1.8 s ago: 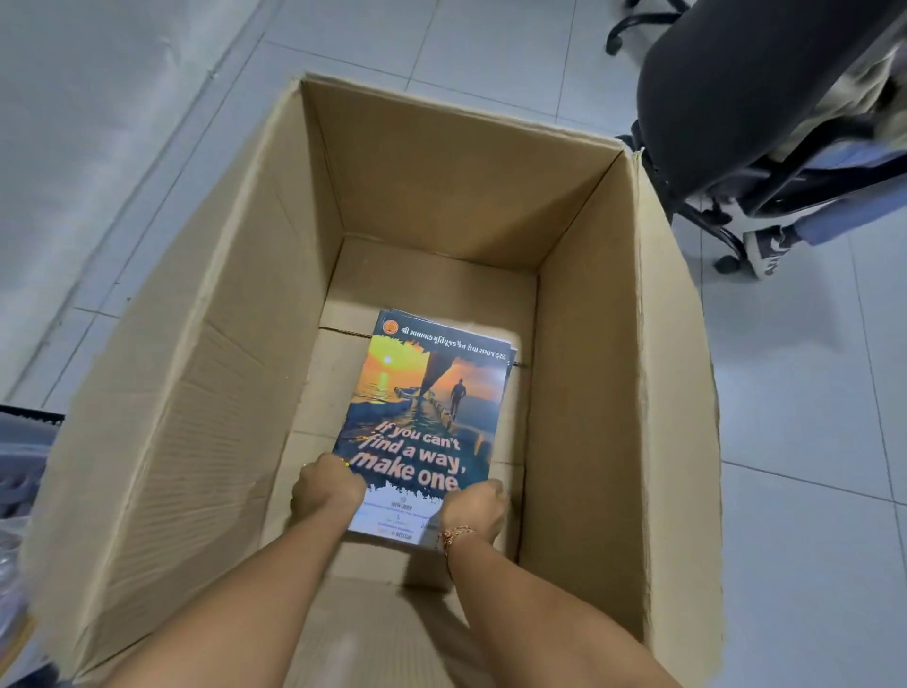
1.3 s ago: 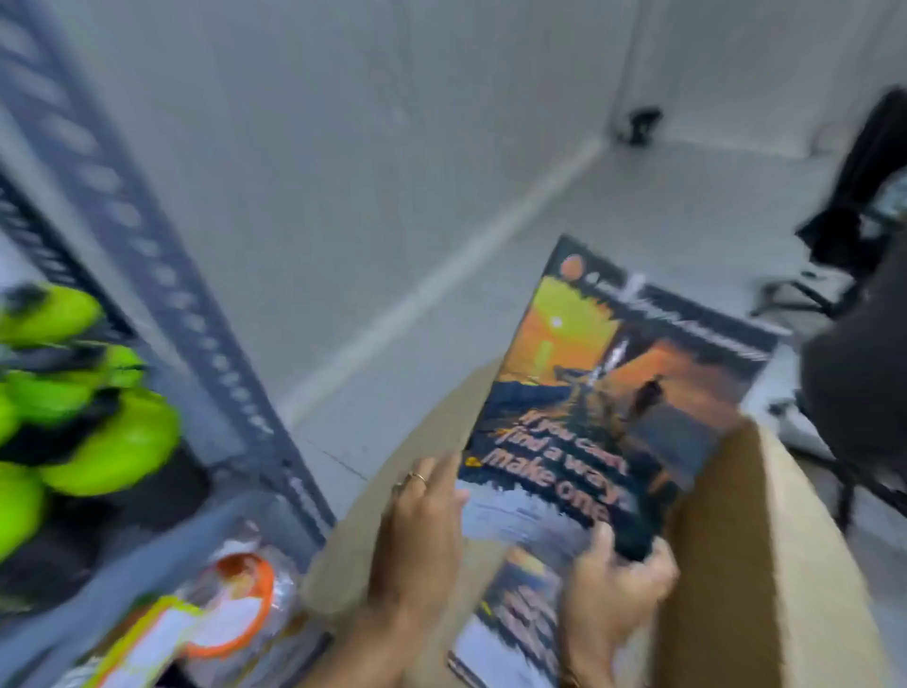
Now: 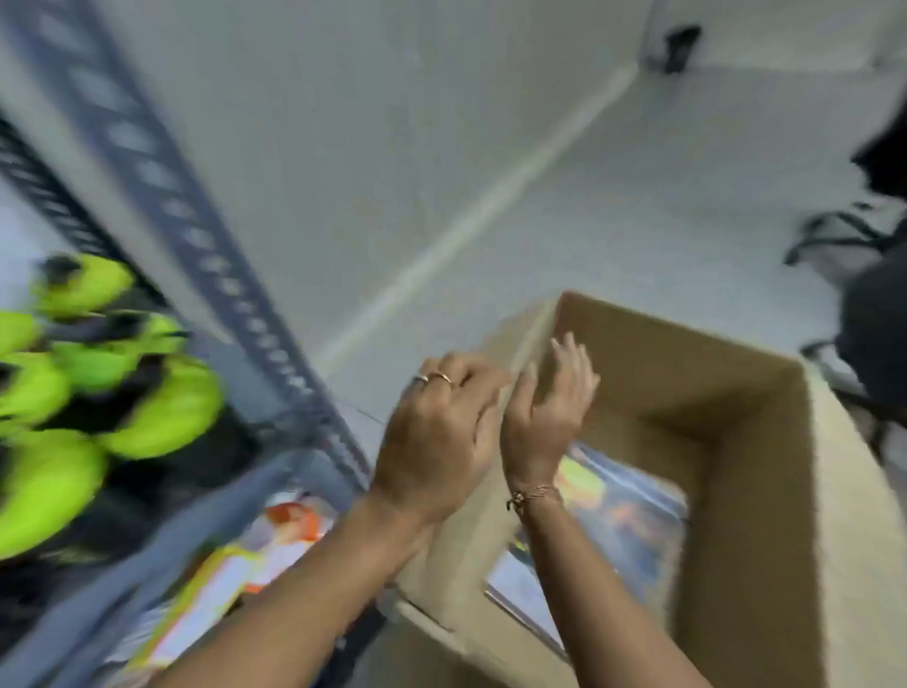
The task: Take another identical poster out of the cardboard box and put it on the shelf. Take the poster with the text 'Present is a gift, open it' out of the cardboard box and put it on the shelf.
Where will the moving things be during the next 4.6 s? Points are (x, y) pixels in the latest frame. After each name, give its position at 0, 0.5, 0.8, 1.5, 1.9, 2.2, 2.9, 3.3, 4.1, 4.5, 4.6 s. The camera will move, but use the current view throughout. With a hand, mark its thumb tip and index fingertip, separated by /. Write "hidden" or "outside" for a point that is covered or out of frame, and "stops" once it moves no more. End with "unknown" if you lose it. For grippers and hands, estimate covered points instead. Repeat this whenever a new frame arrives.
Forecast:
dark sunset poster 'If you can't find a way, make one': (607, 546) (582, 547) (589, 538) hidden hidden hidden hidden hidden hidden hidden hidden
colorful poster 'Present is a gift, open it': hidden hidden hidden hidden hidden hidden (580, 546) (590, 526) hidden hidden hidden
left hand: (489, 392)/(504, 379) (523, 564)/(508, 544) (504, 540)/(508, 537) unknown
right hand: (532, 361)/(548, 339) (601, 596)/(626, 623) (613, 604)/(643, 614) unknown

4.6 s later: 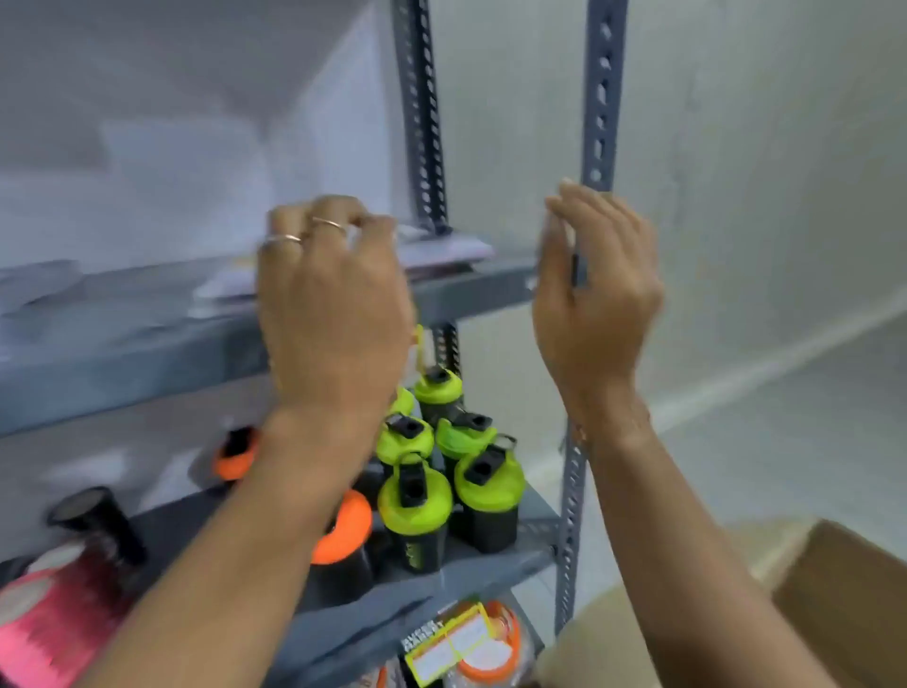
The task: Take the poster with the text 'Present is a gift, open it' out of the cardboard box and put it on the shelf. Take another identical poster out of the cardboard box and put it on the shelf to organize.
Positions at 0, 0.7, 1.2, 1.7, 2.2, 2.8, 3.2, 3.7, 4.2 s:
colorful poster 'Present is a gift, open it': hidden outside outside (602, 296) (325, 221) (314, 222) (317, 221) stops
left hand: (359, 243)/(364, 229) outside outside (403, 441)/(367, 358) (209, 236)/(213, 243) (227, 272)/(218, 243) (220, 259)/(211, 237) (222, 261)/(210, 231) (224, 268)/(203, 234)
right hand: (569, 214)/(557, 203) outside outside (683, 411)/(714, 382) (425, 190)/(438, 197) (401, 241)/(402, 228) (428, 238)/(431, 222) (428, 246)/(431, 216) (429, 245)/(433, 213)

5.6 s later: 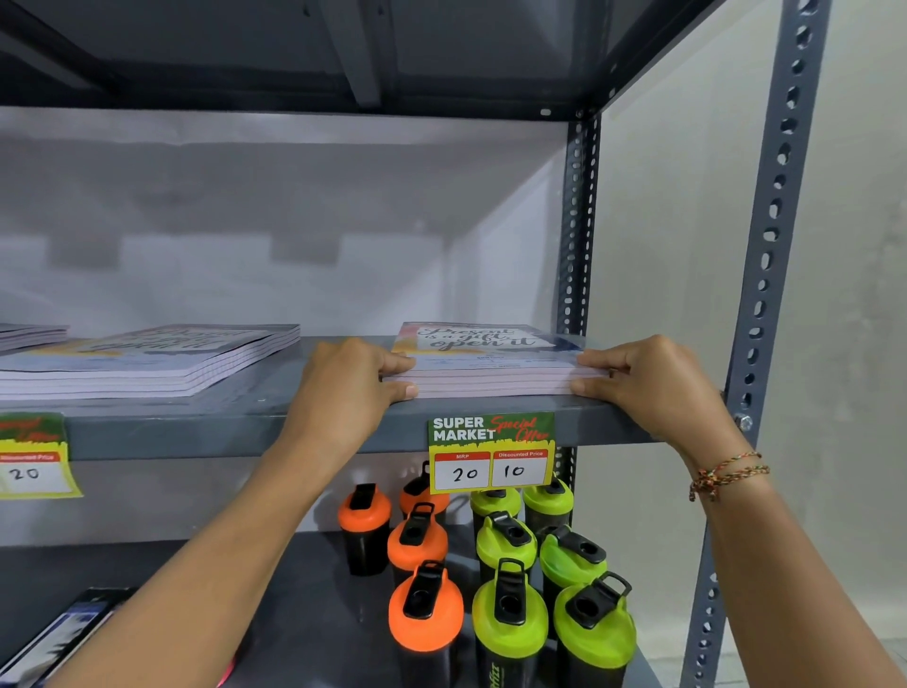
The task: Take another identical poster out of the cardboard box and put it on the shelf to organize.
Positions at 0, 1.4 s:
left hand: (411, 379)/(401, 345) (489, 380)/(488, 348)
right hand: (572, 376)/(581, 348) (537, 368)/(504, 350)

